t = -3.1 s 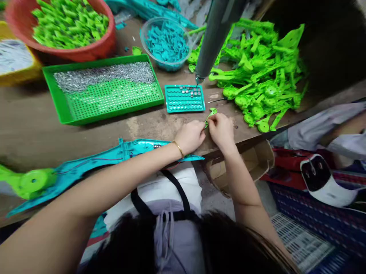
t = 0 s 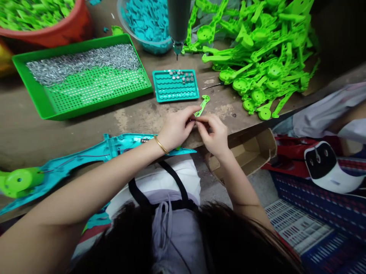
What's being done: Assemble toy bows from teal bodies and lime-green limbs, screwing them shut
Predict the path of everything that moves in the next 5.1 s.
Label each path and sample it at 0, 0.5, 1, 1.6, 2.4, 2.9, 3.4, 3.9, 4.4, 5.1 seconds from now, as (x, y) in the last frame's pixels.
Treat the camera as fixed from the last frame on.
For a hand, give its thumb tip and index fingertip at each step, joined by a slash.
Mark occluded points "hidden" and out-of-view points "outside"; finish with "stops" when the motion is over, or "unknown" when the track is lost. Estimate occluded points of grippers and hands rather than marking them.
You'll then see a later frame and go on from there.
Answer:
lime-green bow limb half: (194, 119) (192, 122) (190, 125) (189, 127) (189, 126) (189, 125) (189, 125) stops
left hand: (192, 123)/(201, 110) (187, 126)/(195, 113) (186, 131)/(185, 130) (185, 132)/(185, 131) (182, 126)/(185, 129) (183, 132)/(188, 130) (182, 133)/(186, 130) (184, 134)/(186, 132) stops
right hand: (198, 123)/(195, 121) (193, 126)/(191, 126) (191, 128)/(190, 129) (192, 131)/(190, 130) (193, 125)/(190, 124) (192, 128)/(188, 124) (191, 131)/(186, 129) (190, 129)/(188, 133) (187, 128)/(183, 129) (193, 121)/(192, 121)

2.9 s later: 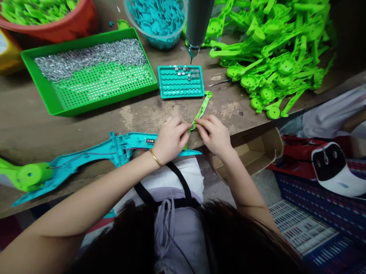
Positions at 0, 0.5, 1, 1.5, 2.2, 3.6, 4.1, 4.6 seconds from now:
left hand: (188, 130)/(193, 128) (187, 131)/(192, 128) (189, 132)/(191, 130) (188, 133)/(192, 130) (188, 134)/(191, 131) (179, 138)/(180, 139) (168, 140)/(174, 140) (155, 147)/(163, 144)
right hand: (198, 126)/(193, 122) (196, 129)/(192, 127) (195, 128)/(193, 131) (193, 126)/(188, 127) (199, 119)/(198, 119) (192, 133)/(188, 132) (187, 134)/(185, 131) (185, 136)/(180, 131)

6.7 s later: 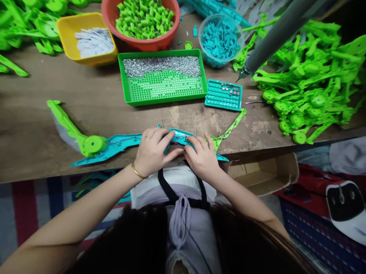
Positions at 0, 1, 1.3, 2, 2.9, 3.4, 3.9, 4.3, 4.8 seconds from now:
left hand: (179, 147)/(175, 133) (169, 133)/(172, 134) (169, 134)/(172, 135) (170, 141)/(177, 137) (170, 143)/(174, 137) (168, 147)/(175, 138) (163, 147)/(163, 144) (164, 145)/(164, 147) (170, 144)/(170, 144)
right hand: (185, 151)/(186, 149) (185, 152)/(185, 150) (181, 144)/(181, 144) (177, 130)/(173, 126) (172, 132)/(163, 130) (170, 133)/(170, 133) (173, 137)/(168, 135) (171, 138)/(171, 137) (182, 133)/(178, 132)

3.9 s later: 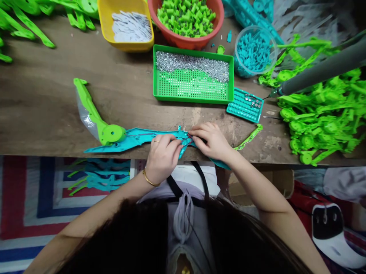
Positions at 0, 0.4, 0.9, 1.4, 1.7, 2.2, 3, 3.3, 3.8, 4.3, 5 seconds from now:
left hand: (182, 146)/(181, 143) (183, 144)/(181, 146) (189, 145)/(187, 144) (189, 142)/(194, 141) (188, 144)/(194, 141) (188, 144)/(194, 142) (188, 145)/(195, 142) (189, 144)/(194, 141) (190, 143)/(194, 139) (184, 146)/(183, 140) (193, 143)/(192, 142)
right hand: (192, 138)/(187, 135) (189, 138)/(188, 137) (202, 136)/(197, 134) (202, 140)/(202, 136) (204, 148)/(206, 144) (201, 148)/(200, 146) (198, 142)/(196, 142) (198, 141)/(197, 142) (198, 143)/(197, 143) (198, 145)/(198, 142) (201, 137)/(198, 133)

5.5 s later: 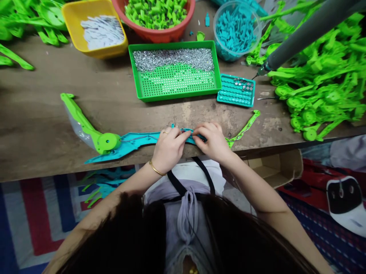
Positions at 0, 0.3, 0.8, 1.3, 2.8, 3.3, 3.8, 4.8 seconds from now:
lime-green bow limb half: (238, 136) (238, 136) (238, 136) (238, 136) (238, 136) (238, 136) (238, 136) (240, 127)
translucent plastic blade insert: hidden hidden hidden hidden hidden hidden outside (284, 129)
left hand: (186, 138)/(191, 133) (186, 139)/(190, 135) (184, 139)/(189, 135) (192, 146)/(191, 135) (194, 137)/(199, 133) (193, 137)/(196, 137) (193, 138)/(198, 136) (230, 137)/(229, 131)
right hand: (194, 136)/(192, 137) (194, 134)/(194, 137) (196, 134)/(194, 134) (210, 146)/(209, 145) (281, 101)/(276, 95) unknown

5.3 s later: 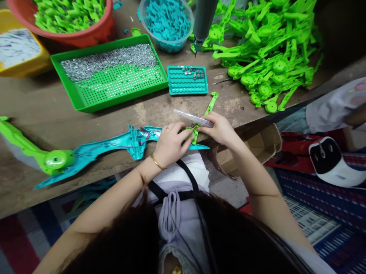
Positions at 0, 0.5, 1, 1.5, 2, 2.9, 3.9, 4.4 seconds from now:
translucent plastic blade insert: (193, 119) (191, 120) (191, 118) (192, 118) (224, 111) (208, 117) (208, 121) (208, 121)
left hand: (193, 137)/(192, 132) (191, 142)/(190, 132) (180, 141)/(180, 136) (178, 136)/(181, 137) (177, 143)/(179, 136) (181, 148)/(182, 136) stops
right hand: (197, 128)/(197, 124) (197, 128)/(197, 125) (197, 128)/(197, 126) (197, 129)/(197, 126) (219, 117)/(220, 115) (205, 123)/(214, 111) (231, 55)/(225, 56) (219, 55)/(219, 46)

